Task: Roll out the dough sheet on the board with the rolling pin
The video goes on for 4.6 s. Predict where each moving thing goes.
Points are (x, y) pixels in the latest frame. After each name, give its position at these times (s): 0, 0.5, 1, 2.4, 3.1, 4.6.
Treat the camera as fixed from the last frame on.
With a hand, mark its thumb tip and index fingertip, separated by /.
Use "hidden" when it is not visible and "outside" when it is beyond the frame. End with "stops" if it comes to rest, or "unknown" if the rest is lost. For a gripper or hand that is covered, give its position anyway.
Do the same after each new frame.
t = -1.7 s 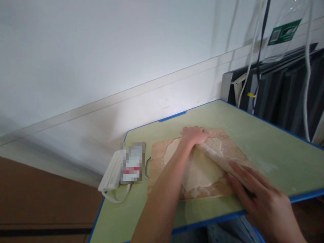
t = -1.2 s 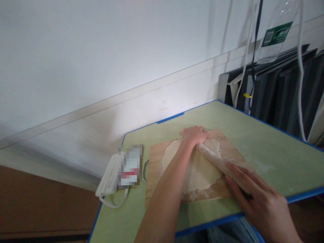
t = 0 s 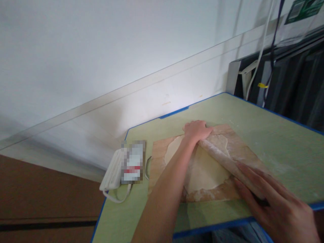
wooden rolling pin: (221, 157) (221, 158) (218, 157) (217, 156) (207, 158) (204, 149)
left hand: (212, 128)/(206, 130) (211, 129)/(206, 131) (206, 128)/(205, 130) (200, 130)/(199, 136) (188, 139)/(190, 142) (203, 148)/(201, 144)
right hand: (241, 190)/(236, 167) (240, 189)/(235, 167) (239, 186)/(235, 167) (232, 180)/(227, 162) (242, 185)/(226, 165) (211, 150)/(209, 138)

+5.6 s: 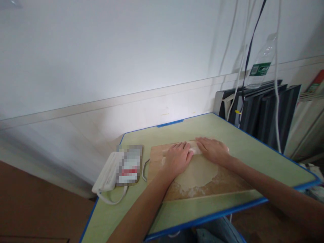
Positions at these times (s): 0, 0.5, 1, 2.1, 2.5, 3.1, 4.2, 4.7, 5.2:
wooden rolling pin: (195, 151) (193, 148) (192, 146) (192, 147) (194, 151) (190, 147) (190, 147) (192, 150) (190, 147)
right hand: (199, 144)/(196, 140) (194, 138)/(193, 132) unknown

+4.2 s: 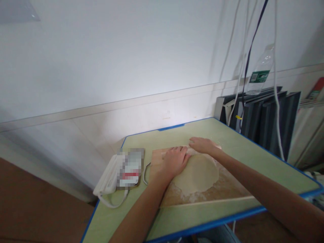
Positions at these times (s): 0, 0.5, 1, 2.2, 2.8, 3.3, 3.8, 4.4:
right hand: (191, 144)/(190, 142) (195, 151)/(192, 149) (191, 143)/(190, 142) (190, 145)/(189, 147) (192, 149)/(190, 149) (191, 145)/(190, 148) (192, 150)/(189, 150) unknown

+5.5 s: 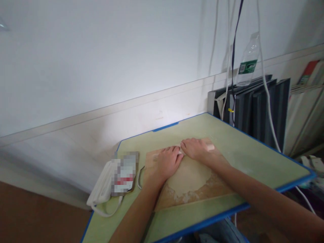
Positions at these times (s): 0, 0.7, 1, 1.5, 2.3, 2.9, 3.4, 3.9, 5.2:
wooden rolling pin: (183, 151) (182, 150) (183, 151) (183, 151) (188, 157) (187, 153) (186, 152) (188, 158) (184, 153)
left hand: (182, 155)/(180, 152) (181, 154)/(178, 152) (181, 154)/(178, 153) (181, 154)/(178, 153) (186, 157)/(183, 155) (180, 154)/(178, 155) (179, 154)/(177, 155) (185, 156)/(182, 157) (181, 145)/(177, 149)
right hand: (183, 145)/(185, 148) (182, 142)/(183, 143) (182, 142)/(184, 144) (182, 142)/(183, 144) (184, 153)/(178, 148) (187, 143)/(185, 138) (190, 138)/(186, 134) (193, 155)/(188, 149) (186, 145)/(186, 143)

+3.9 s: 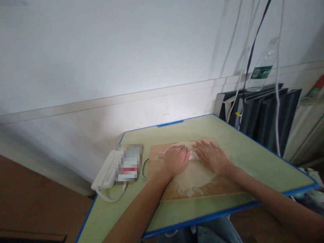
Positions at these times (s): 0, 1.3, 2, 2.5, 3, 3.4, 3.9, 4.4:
wooden rolling pin: (193, 155) (189, 150) (188, 151) (186, 150) (186, 151) (188, 154) (185, 150) (187, 154)
left hand: (190, 152)/(187, 153) (187, 142)/(182, 145) (187, 147)/(184, 142) (185, 139)/(181, 139) (186, 142)/(181, 140) (186, 147)/(181, 143) (182, 136)/(178, 139) (184, 149)/(179, 146)
right hand: (198, 152)/(192, 147) (191, 142)/(191, 141) (193, 147)/(189, 143) (191, 144)/(188, 142) (193, 146)/(190, 144) (192, 152)/(189, 147) (191, 144)/(189, 143) (193, 152)/(189, 149)

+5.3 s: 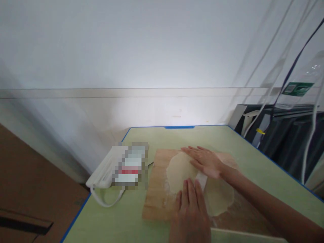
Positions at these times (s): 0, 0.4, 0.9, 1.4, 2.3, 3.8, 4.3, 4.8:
wooden rolling pin: (201, 180) (189, 172) (201, 179) (188, 172) (191, 176) (178, 172) (190, 176) (176, 173)
left hand: (193, 203)/(198, 183) (181, 201)/(186, 181) (207, 215)/(211, 197) (183, 205)/(190, 185) (188, 207)/(196, 191) (172, 203)/(178, 180) (192, 211)/(197, 194) (169, 201)/(176, 178)
right hand: (190, 161)/(181, 150) (167, 152)/(164, 142) (189, 158)/(181, 152) (170, 149)/(167, 141) (181, 153)/(174, 148) (160, 149)/(160, 146) (182, 155)/(176, 148) (161, 149)/(163, 141)

